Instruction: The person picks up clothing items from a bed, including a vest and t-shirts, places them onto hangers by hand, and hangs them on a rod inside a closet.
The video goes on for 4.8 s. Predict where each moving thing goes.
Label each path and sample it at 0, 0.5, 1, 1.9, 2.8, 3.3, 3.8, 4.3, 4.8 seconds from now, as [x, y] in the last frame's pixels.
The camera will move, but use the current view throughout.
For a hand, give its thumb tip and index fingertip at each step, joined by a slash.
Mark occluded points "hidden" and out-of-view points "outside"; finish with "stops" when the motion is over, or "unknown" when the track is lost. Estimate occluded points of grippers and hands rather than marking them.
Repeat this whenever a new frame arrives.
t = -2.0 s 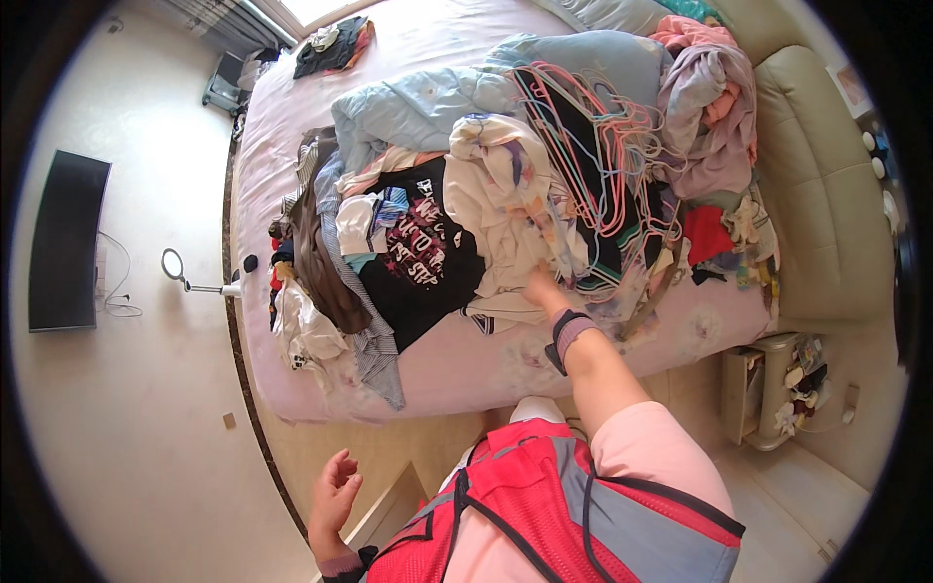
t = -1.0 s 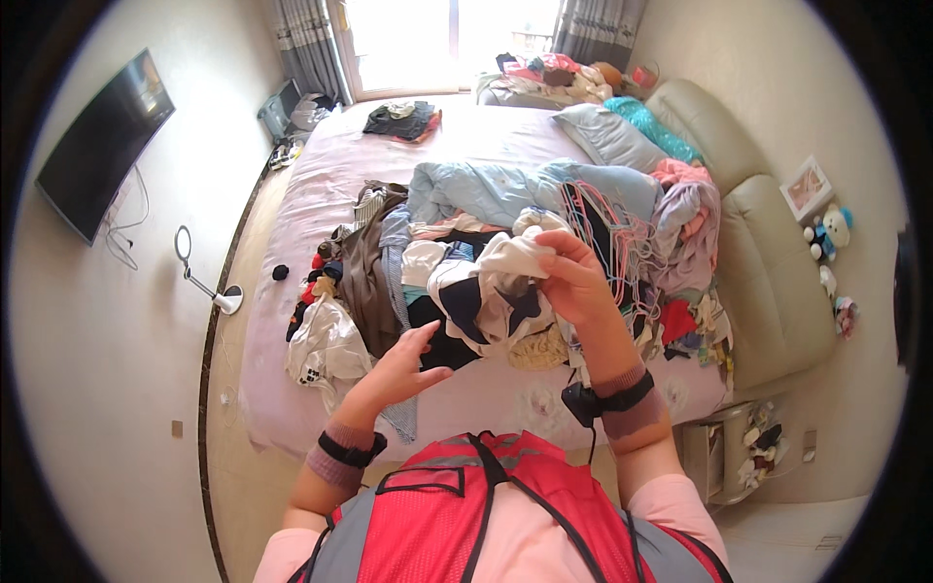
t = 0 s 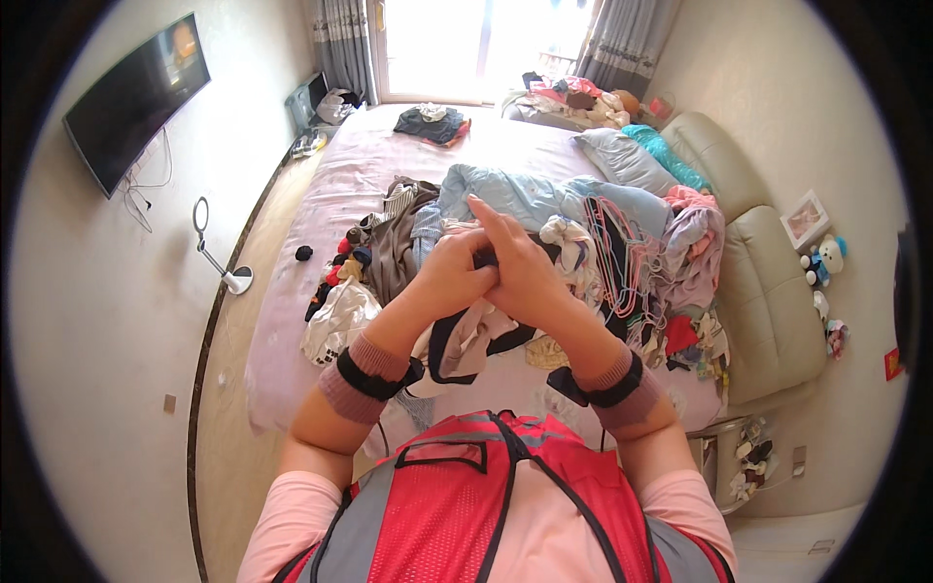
white polo shirt with navy collar: [469, 338] [501, 319] [475, 316] [517, 331] [510, 357] [517, 353] [529, 351] [518, 325] [503, 329]
lavender-blue plastic hanger: hidden hidden hidden hidden [573, 326] [571, 318] [584, 307] [596, 309] [562, 313]
left hand: [496, 267]/[502, 252] [477, 313]/[474, 296] [447, 224]/[466, 199] [454, 282]/[467, 270] [448, 335]/[445, 354] [457, 339]/[455, 360] [472, 311]/[472, 344] [471, 275]/[468, 290] [481, 266]/[474, 275]
right hand: [487, 270]/[476, 206] [524, 239]/[520, 229] [553, 291]/[557, 280] [562, 293]/[560, 280] [564, 351]/[564, 349] [568, 342]/[567, 340] [580, 338]/[579, 331] [639, 324]/[637, 316] [620, 318]/[616, 310]

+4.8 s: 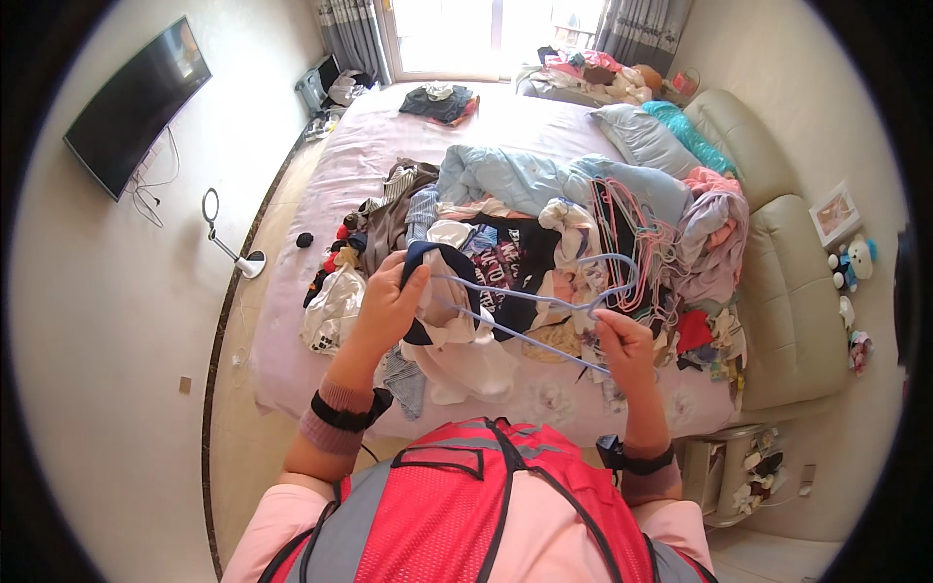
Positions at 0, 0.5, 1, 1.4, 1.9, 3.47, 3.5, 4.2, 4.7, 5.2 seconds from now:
white polo shirt with navy collar: [452, 335] [395, 319] [446, 373] [431, 365] [433, 347] [439, 355] [440, 355] [433, 344] [443, 356] [440, 366]
lavender-blue plastic hanger: [536, 313] [522, 304] [505, 310] [463, 286] [423, 297] [400, 299] [401, 299] [380, 294] [391, 280] [403, 283]
left hand: [425, 268]/[425, 276] [486, 318]/[487, 297] [476, 318]/[468, 305] [429, 284]/[420, 276] [391, 290]/[377, 298] [365, 302]/[345, 315] [367, 304]/[348, 316] [373, 291]/[361, 291] [407, 297]/[397, 290] [412, 301]/[404, 292]
right hand: [600, 323]/[596, 314] [546, 311]/[542, 300] [519, 314]/[515, 304] [499, 335]/[503, 330] [535, 298]/[518, 291] [575, 305]/[569, 297] [573, 306]/[571, 297] [485, 403]/[475, 382] [483, 317]/[492, 303] [466, 333]/[472, 297]

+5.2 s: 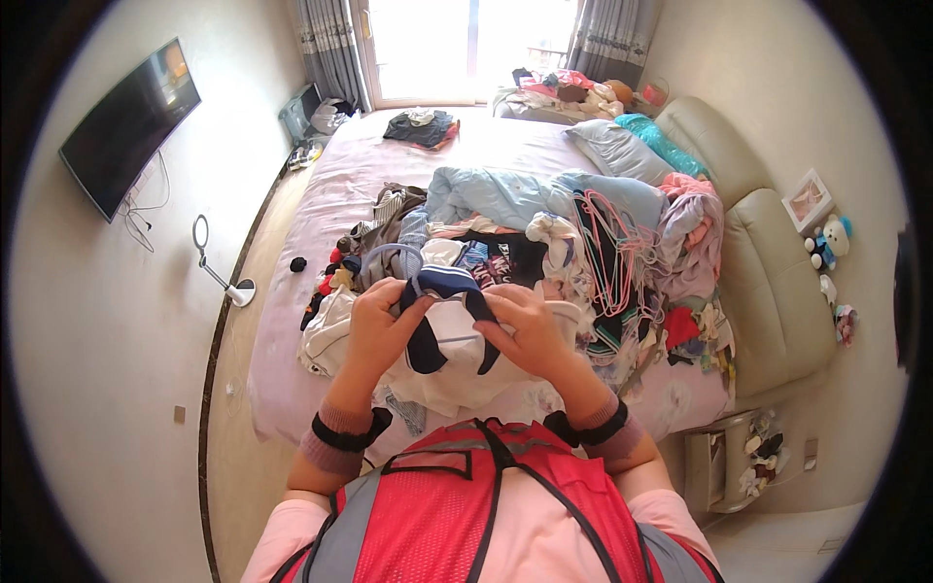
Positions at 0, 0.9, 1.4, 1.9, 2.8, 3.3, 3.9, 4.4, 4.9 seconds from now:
white polo shirt with navy collar: [456, 361] [456, 356] [461, 352] [463, 342] [482, 345] [486, 368] [496, 363] [520, 354] [461, 349]
lavender-blue plastic hanger: [415, 289] [482, 279] [537, 280] [563, 261] [443, 260] [468, 270] [494, 271] [505, 291] [480, 292]
left hand: [428, 302]/[419, 295] [445, 330]/[442, 289] [349, 303]/[366, 305] [344, 310]/[347, 309] [366, 292]/[372, 280] [389, 303]/[395, 284] [418, 295]/[419, 287] [425, 322]/[425, 318] [380, 388]/[328, 367]
right hand: [479, 329]/[482, 296] [526, 306]/[517, 288] [573, 303]/[566, 290] [600, 288]/[595, 277] [600, 296]/[597, 280] [551, 295]/[553, 285] [552, 328]/[555, 324] [570, 302]/[567, 291] [559, 285]/[561, 274]

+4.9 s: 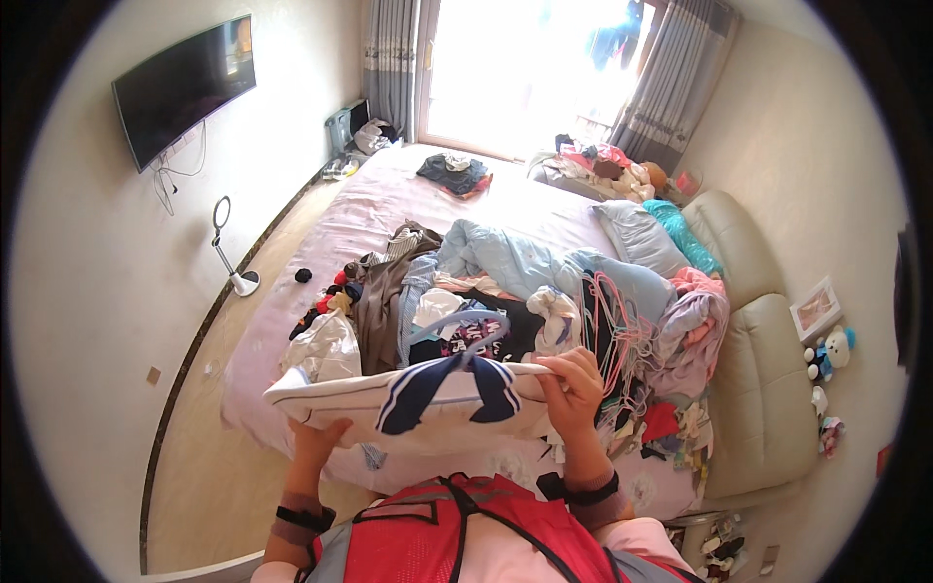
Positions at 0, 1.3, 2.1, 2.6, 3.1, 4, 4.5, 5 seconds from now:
white polo shirt with navy collar: [430, 408] [290, 348] [303, 345] stops
lavender-blue plastic hanger: [462, 360] [310, 282] [331, 287] [339, 286] stops
blue and white sleeveless jersey: [437, 310] [437, 310] [437, 310] [437, 310] [433, 328] [429, 421] [438, 368] [406, 360]
left hand: [348, 419]/[305, 384] [272, 432]/[260, 407] [279, 446]/[277, 434] [285, 443]/[285, 432] [303, 440]/[304, 428] [424, 425]/[434, 413] [416, 284]/[427, 273] [478, 322]/[489, 310]
right hand: [541, 370]/[545, 361] [370, 336]/[375, 333] [359, 335]/[369, 327] [437, 351]/[440, 347] [425, 380]/[427, 378] [464, 417]/[466, 421] [539, 405]/[542, 408] [471, 347]/[500, 278]

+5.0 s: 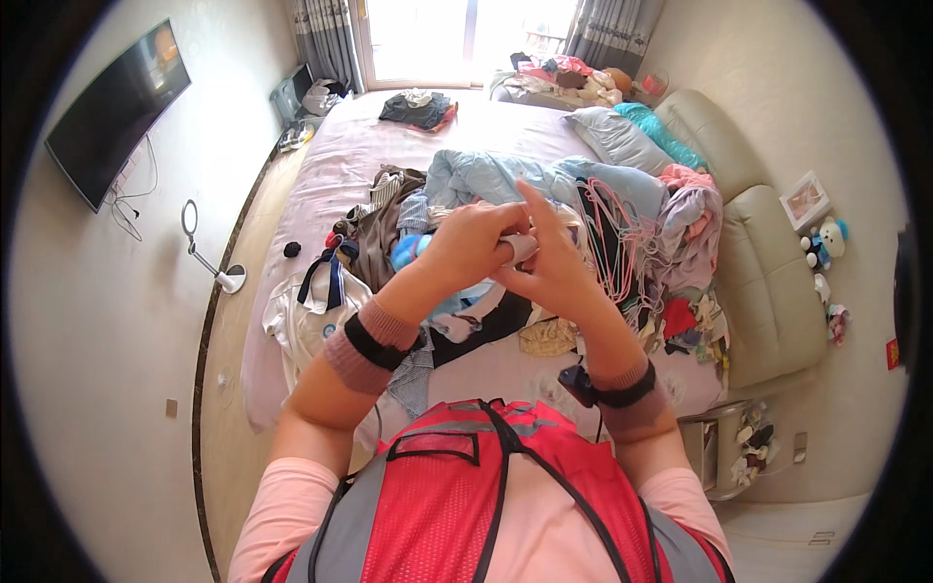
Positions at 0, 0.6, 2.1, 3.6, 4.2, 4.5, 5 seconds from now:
blue and white sleeveless jersey: [455, 299] [506, 310] [514, 300] [541, 328] [543, 331] [544, 335] [544, 311]
wide bronze metal hanger: hidden hidden hidden [631, 353] [632, 348] [642, 339] [648, 280]
left hand: [509, 243]/[516, 228] [466, 317]/[457, 312] [383, 259]/[392, 251] [488, 308]/[487, 304] [498, 318]/[497, 313] [492, 323]/[492, 315] [486, 267]/[483, 261]
right hand: [507, 270]/[522, 193] [547, 222]/[539, 205] [602, 284]/[609, 286] [600, 385]/[602, 388] [602, 380]/[602, 382] [609, 368]/[607, 365] [659, 332]/[652, 336]

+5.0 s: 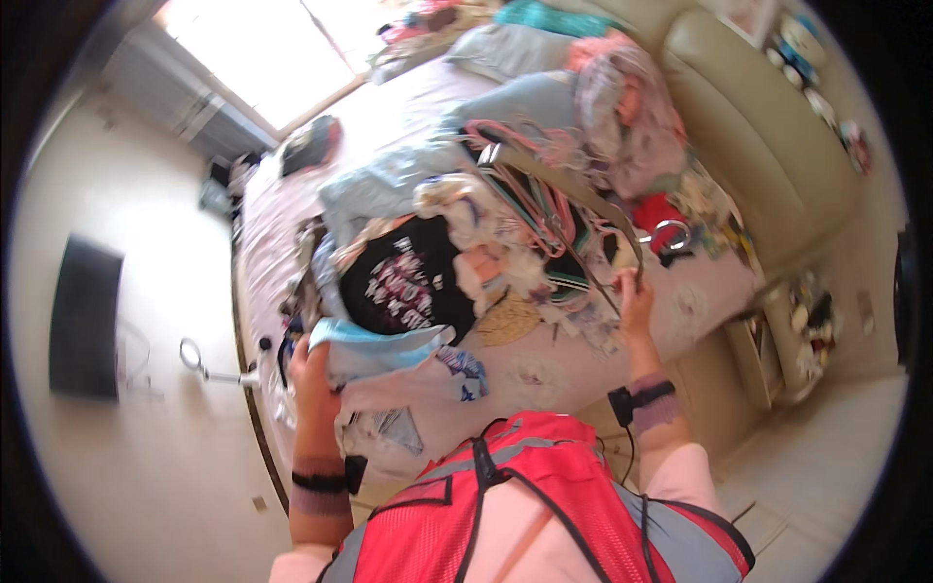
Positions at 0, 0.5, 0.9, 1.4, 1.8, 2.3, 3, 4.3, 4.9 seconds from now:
blue and white sleeveless jersey: [394, 367] [331, 386] [284, 417] [292, 414] [317, 411] [324, 426] [345, 427] [330, 445] [308, 409]
wide bronze metal hanger: [583, 211] [399, 326] [370, 319] [317, 341] [304, 354] [311, 391] [334, 377] [315, 400] [315, 342]
left hand: [326, 345]/[327, 336] [274, 340]/[267, 342] [294, 373]/[256, 350] [261, 386]/[240, 362] [243, 410]/[227, 392] [285, 417]/[269, 399] [295, 429]/[266, 402] [293, 451]/[256, 432] [323, 444]/[271, 437]
right hand: [622, 272]/[616, 281] [514, 309]/[519, 315] [448, 330]/[450, 325] [395, 396]/[374, 382] [439, 369]/[436, 358] [383, 402]/[358, 388] [429, 363]/[400, 341] [397, 385]/[369, 364] [361, 369]/[323, 346]

